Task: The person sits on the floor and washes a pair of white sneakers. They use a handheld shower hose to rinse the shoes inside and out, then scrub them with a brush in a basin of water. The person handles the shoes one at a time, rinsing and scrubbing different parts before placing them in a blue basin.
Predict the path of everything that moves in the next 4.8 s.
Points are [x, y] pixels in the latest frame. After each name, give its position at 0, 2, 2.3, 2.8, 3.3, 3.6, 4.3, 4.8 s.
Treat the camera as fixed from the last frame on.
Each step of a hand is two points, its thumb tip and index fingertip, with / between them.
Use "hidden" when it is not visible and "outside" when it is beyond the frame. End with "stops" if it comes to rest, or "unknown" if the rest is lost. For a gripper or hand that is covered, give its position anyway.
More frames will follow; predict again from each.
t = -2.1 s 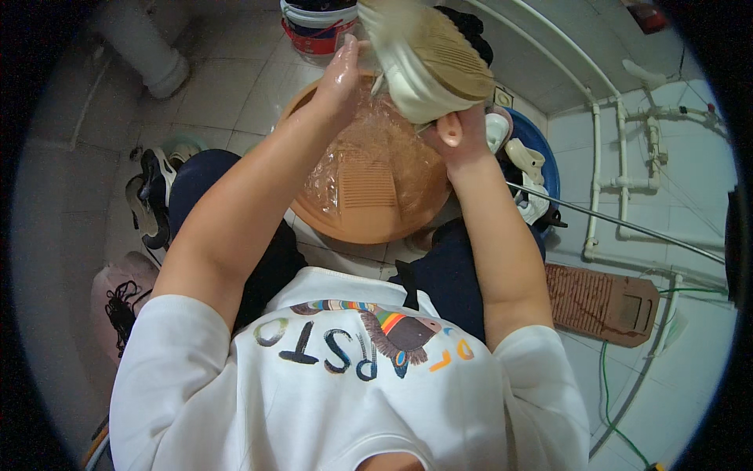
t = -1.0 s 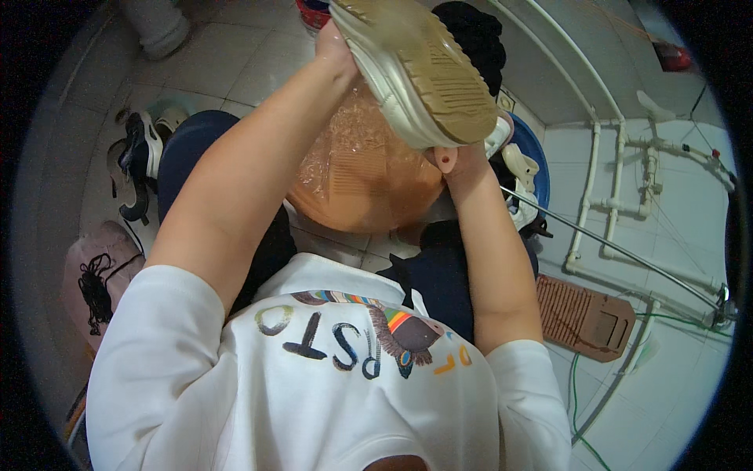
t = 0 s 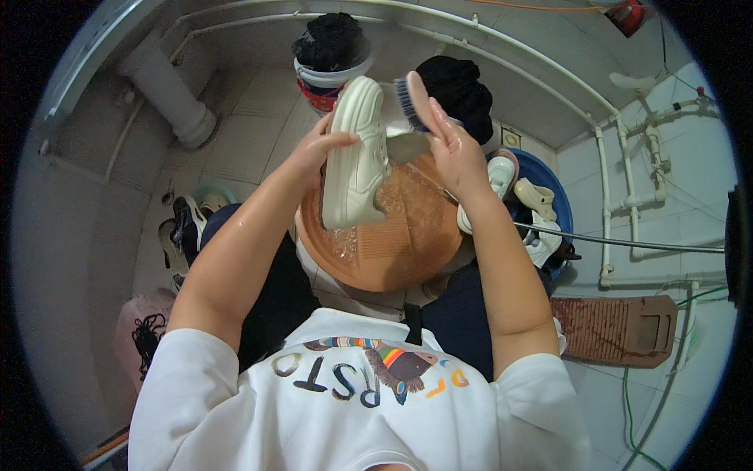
white sneaker with tan sole: [356, 153] [377, 182] [376, 171] [381, 144] [410, 193] [390, 181] [339, 197] [342, 198]
pink scrub brush with dark bristles: [421, 108] [383, 140] [385, 140] [444, 143] [464, 120] [419, 141] [454, 176] [451, 190]
left hand: [358, 139]/[349, 121] [373, 164]/[371, 136] [363, 148]/[360, 120] [353, 137]/[349, 108] [383, 170]/[382, 179] [383, 167]/[385, 158] [346, 209]/[321, 189] [353, 220]/[332, 207]
right hand: [419, 140]/[421, 108] [405, 155]/[409, 125] [399, 158]/[407, 133] [436, 148]/[445, 148] [457, 137]/[466, 121] [429, 160]/[437, 141] [461, 190]/[463, 181] [456, 196]/[456, 194]

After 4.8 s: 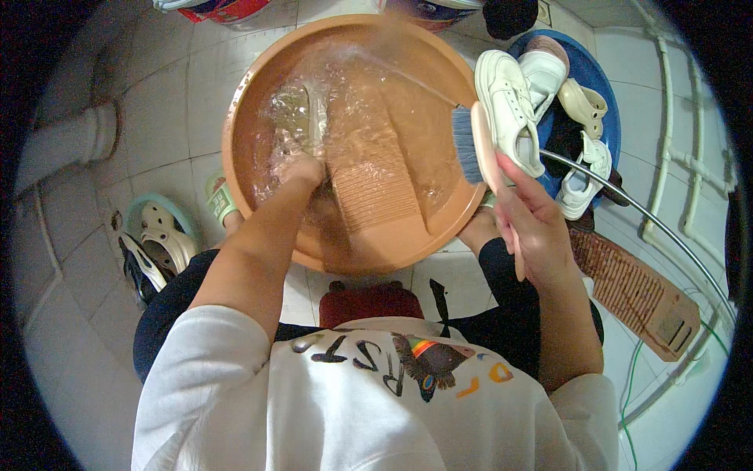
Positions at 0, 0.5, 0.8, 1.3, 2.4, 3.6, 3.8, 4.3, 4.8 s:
white sneaker with tan sole: [300, 127] [283, 127] [286, 140] [293, 132] [308, 203] [298, 148] [298, 147] [271, 150] [299, 146]
pink scrub brush with dark bristles: [486, 162] [457, 176] [456, 171] [456, 160] [359, 173] [442, 173] [437, 175] [425, 171] [439, 172]
left hand: [325, 155]/[290, 142] [291, 139]/[245, 104] [297, 145]/[259, 121] [320, 141]/[280, 117] [293, 213]/[231, 100] [314, 151]/[274, 130] [317, 153]/[275, 124] [280, 149]/[240, 111] [311, 150]/[273, 130]
right hand: [499, 191]/[493, 162] [474, 220]/[468, 175] [471, 212]/[466, 173] [468, 186]/[467, 155] [352, 110]/[292, 120] [429, 187]/[421, 174] [426, 188]/[418, 176] [414, 187]/[404, 173] [428, 183]/[420, 177]

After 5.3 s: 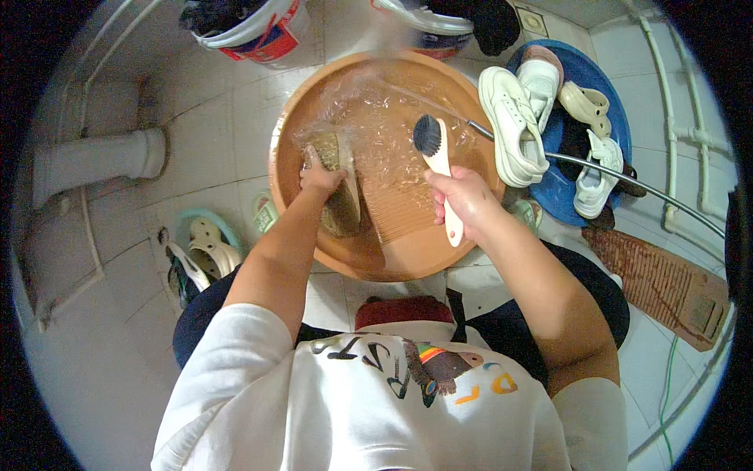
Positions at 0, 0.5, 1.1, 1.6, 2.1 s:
white sneaker with tan sole: [335, 177] [328, 169] [385, 217] [352, 208] [373, 227]
pink scrub brush with dark bristles: [440, 167] [388, 146] [398, 141] [408, 136] hidden
left hand: [345, 174]/[308, 151] [327, 152]/[280, 107] [397, 214]/[334, 113] [353, 195]/[304, 106] [380, 223]/[324, 121]
right hand: [426, 175]/[429, 180] [371, 132]/[353, 141] [366, 120]/[335, 104] [417, 82]/[363, 74] [400, 65]/[382, 64]

